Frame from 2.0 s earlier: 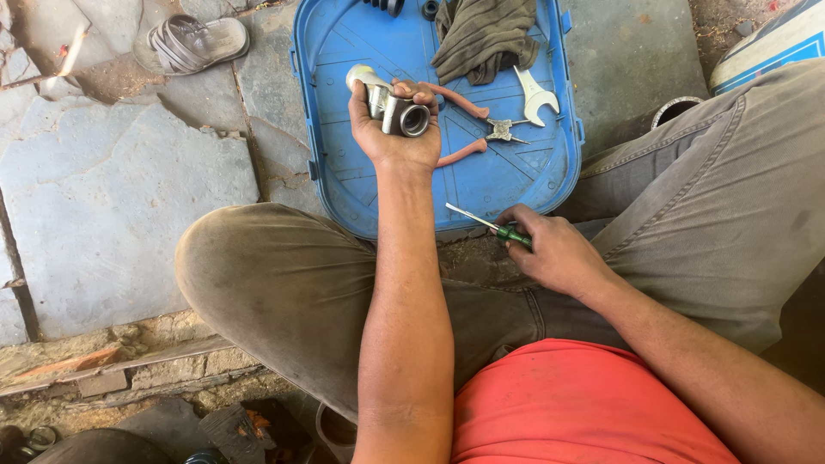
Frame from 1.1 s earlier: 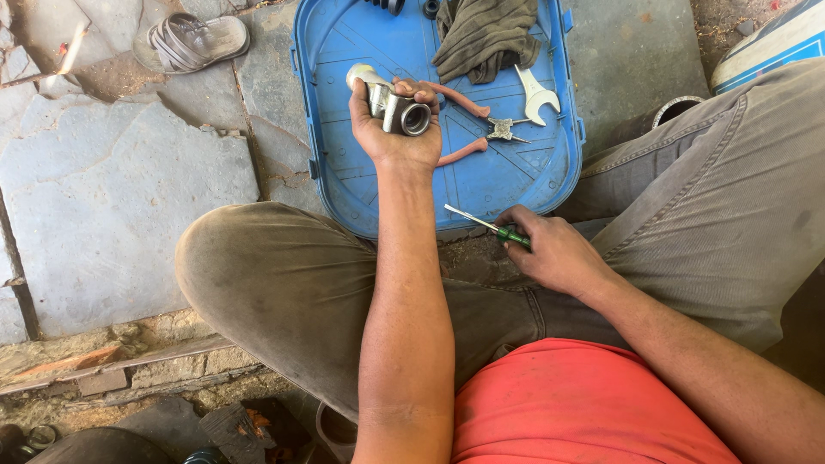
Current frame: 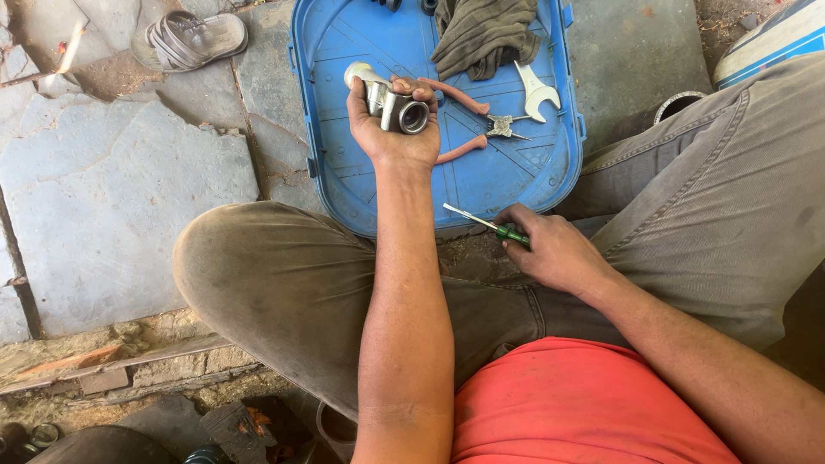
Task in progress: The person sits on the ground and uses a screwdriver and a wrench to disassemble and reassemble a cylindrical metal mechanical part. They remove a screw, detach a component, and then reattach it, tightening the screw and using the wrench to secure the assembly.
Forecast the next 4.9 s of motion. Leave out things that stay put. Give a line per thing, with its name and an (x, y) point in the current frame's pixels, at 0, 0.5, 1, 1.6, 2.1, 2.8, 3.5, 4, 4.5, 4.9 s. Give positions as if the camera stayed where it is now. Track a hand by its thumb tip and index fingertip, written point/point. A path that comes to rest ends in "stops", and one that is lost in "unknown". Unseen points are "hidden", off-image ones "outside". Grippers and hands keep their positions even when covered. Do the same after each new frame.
silver metal cylinder housing: (385, 101) (385, 93) (384, 99) (360, 142) (370, 121) (382, 124) (388, 108) (399, 104) (415, 105) (409, 104)
green-handled screwdriver: (496, 228) (499, 221) (503, 215) (486, 189) (481, 177) stops
small black rubber grommet: (429, 5) (429, 5) (429, 5) (429, 5) (429, 5) (422, 6) (442, 79) (413, 115) (423, 103) (421, 104)
left hand: (348, 82)/(387, 81) (347, 75)/(387, 74) (353, 83)/(392, 85) (326, 125)/(351, 124) (361, 101)/(379, 108) (348, 109)/(395, 115) (364, 88)/(407, 93) (363, 86)/(414, 86) (409, 109)/(418, 94) (421, 112)/(416, 96)
right hand: (507, 247)/(503, 221) (508, 239)/(504, 214) (513, 230)/(508, 205) (503, 193)/(488, 168) (469, 72)/(476, 55) (413, 34)/(410, 4) (453, 89)/(442, 68) (421, 133)/(409, 99) (431, 117)/(421, 91) (430, 118)/(416, 95)

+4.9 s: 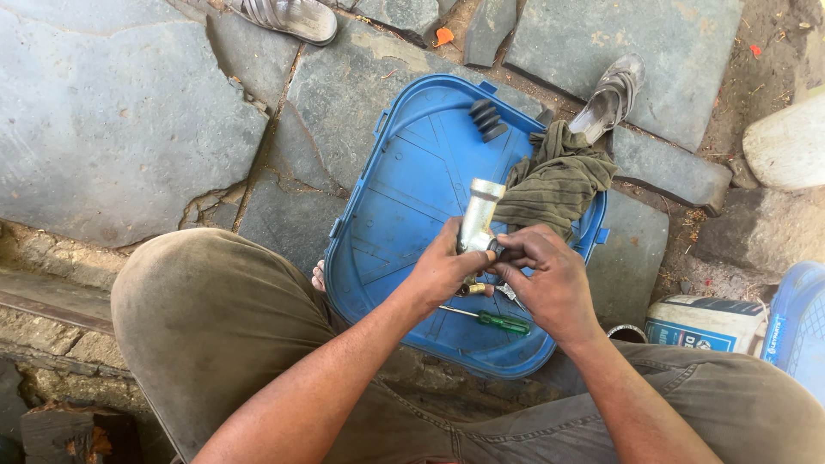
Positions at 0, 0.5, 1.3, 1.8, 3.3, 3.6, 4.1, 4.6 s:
silver metal cylinder housing: (478, 233) (478, 233) (483, 232) (476, 238) (470, 233) (439, 199) (396, 182) (391, 179)
green-handled screwdriver: (481, 316) (481, 316) (481, 316) (481, 316) (481, 316) (481, 316) (464, 320) (471, 259)
small black rubber grommet: (496, 249) (494, 254) (501, 257) (492, 254) (486, 257) (501, 262) (474, 253) hidden
left hand: (491, 254)/(482, 227) (487, 260)/(480, 229) (489, 265)/(482, 212) (476, 223)/(484, 235) (459, 203)/(485, 213) (427, 164)/(448, 187) (404, 158)/(408, 161) (415, 171)/(412, 161)
right hand: (496, 266)/(499, 241) (507, 261)/(500, 246) (506, 258)/(501, 235) (503, 257)/(503, 240) (492, 265)/(499, 251) (498, 270)/(501, 255) (473, 332)/(466, 303) (458, 276)/(459, 254)

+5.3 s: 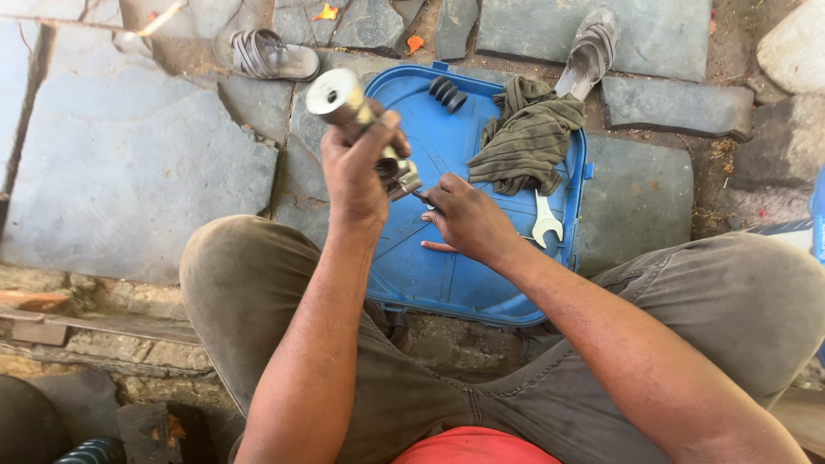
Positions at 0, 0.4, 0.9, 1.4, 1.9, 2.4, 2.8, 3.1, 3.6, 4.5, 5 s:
silver metal cylinder housing: (365, 133) (367, 144) (388, 146) (471, 154) (520, 171) (498, 155) (492, 156) (514, 164) (506, 163) (504, 179) (489, 179)
left hand: (390, 119)/(381, 114) (374, 118)/(377, 125) (419, 152)/(409, 139) (494, 176)/(492, 152) (536, 201)/(543, 164) (499, 174)/(498, 152) (506, 185)/(505, 165) (521, 221)/(529, 137) (526, 215)/(515, 143) (491, 230)/(488, 185) (476, 220)/(477, 177)
right hand: (424, 220)/(426, 198) (425, 235)/(431, 213) (433, 207)/(441, 187) (470, 214)/(453, 196) (507, 153)/(506, 136) (451, 132)/(470, 128) (451, 145)/(466, 139) (465, 166)/(489, 150) (469, 159)/(502, 133) (467, 191)/(487, 161) (451, 190)/(468, 156)

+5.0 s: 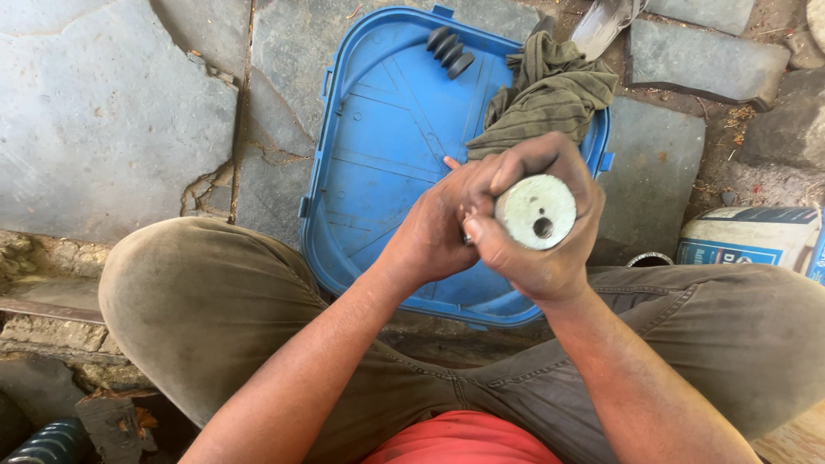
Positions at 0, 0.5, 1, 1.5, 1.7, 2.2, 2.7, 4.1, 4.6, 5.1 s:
silver metal cylinder housing: (531, 214) (564, 218) (539, 202) (539, 203) (542, 200) (538, 200) (533, 201) (480, 198) (490, 175) (532, 193)
left hand: (498, 225)/(505, 179) (524, 239)/(532, 184) (504, 223)/(509, 167) (506, 225)/(509, 163) (507, 222)/(509, 170) (506, 221)/(510, 167) (504, 219)/(505, 164) (497, 242)/(474, 157) (494, 198)/(486, 146) (518, 211)/(506, 150)
right hand: (481, 219)/(507, 183) (515, 210)/(545, 185) (488, 207)/(517, 176) (491, 203)/(518, 179) (492, 202)/(520, 177) (491, 203)/(517, 176) (486, 202)/(510, 179) (483, 202)/(454, 186) (498, 176)/(463, 171) (555, 183)/(511, 182)

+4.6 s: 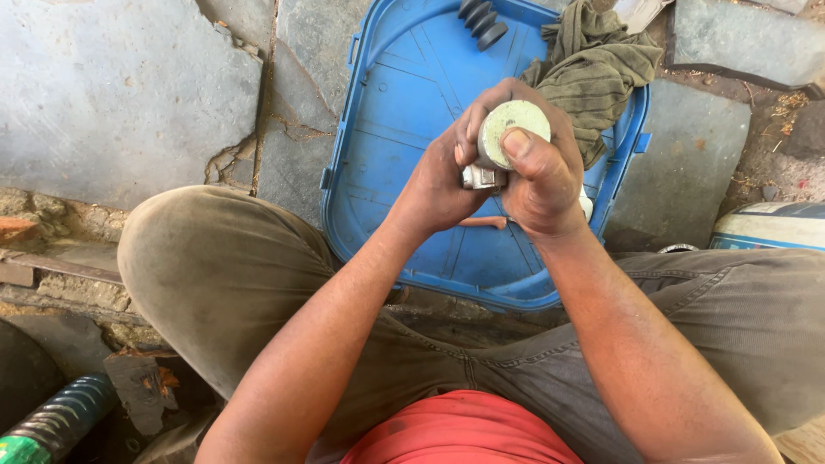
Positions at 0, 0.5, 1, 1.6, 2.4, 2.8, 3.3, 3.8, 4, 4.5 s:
silver metal cylinder housing: (508, 142) (551, 162) (668, 112) outside outside outside (727, 147) (682, 141) (672, 137) (664, 129)
green-handled screwdriver: hidden hidden (510, 167) (482, 164) (488, 167) (489, 166) (497, 176) (515, 192) stops
left hand: (510, 175)/(504, 120) (535, 188)/(525, 125) (500, 193)/(509, 161) (468, 186)/(470, 169) (470, 189)/(473, 169) (471, 186)/(477, 169) (521, 195)/(510, 198) (536, 201)/(513, 212) (533, 200)/(513, 211) (538, 194)/(513, 214)
right hand: (516, 141)/(480, 139) (577, 151)/(529, 151) outside/(730, 63) outside outside outside outside/(824, 83) outside/(770, 76) outside/(759, 72) outside/(737, 69)

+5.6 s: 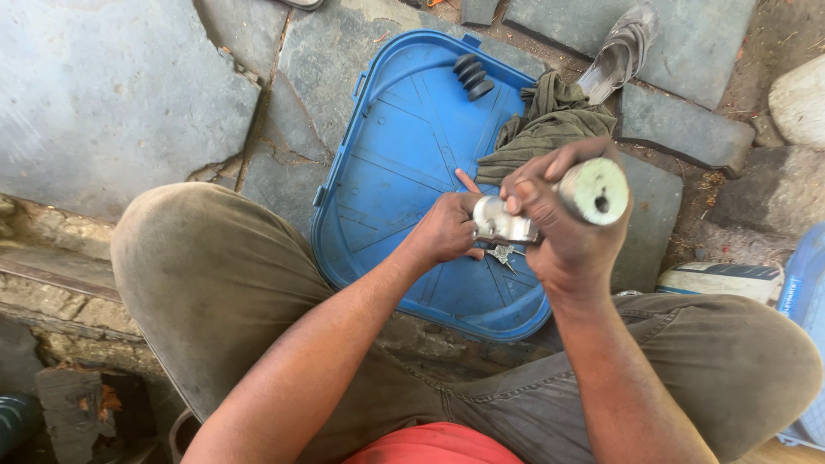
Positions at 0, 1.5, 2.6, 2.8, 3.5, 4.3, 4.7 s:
silver metal cylinder housing: (561, 204) (552, 209) (537, 211) (541, 215) (536, 208) (651, 167) (815, 182)
green-handled screwdriver: hidden hidden hidden hidden hidden (498, 190) (487, 208)
left hand: (490, 224)/(500, 222) (519, 228)/(524, 190) (507, 234)/(512, 196) (505, 232)/(508, 199) (515, 231)/(509, 190) (505, 251)/(511, 167) (485, 213)/(491, 177)
right hand: (521, 184)/(558, 177) (500, 202)/(520, 191) (495, 209)/(513, 200) (494, 220)/(517, 193) (539, 214)/(509, 192) (750, 141)/(712, 135) outside

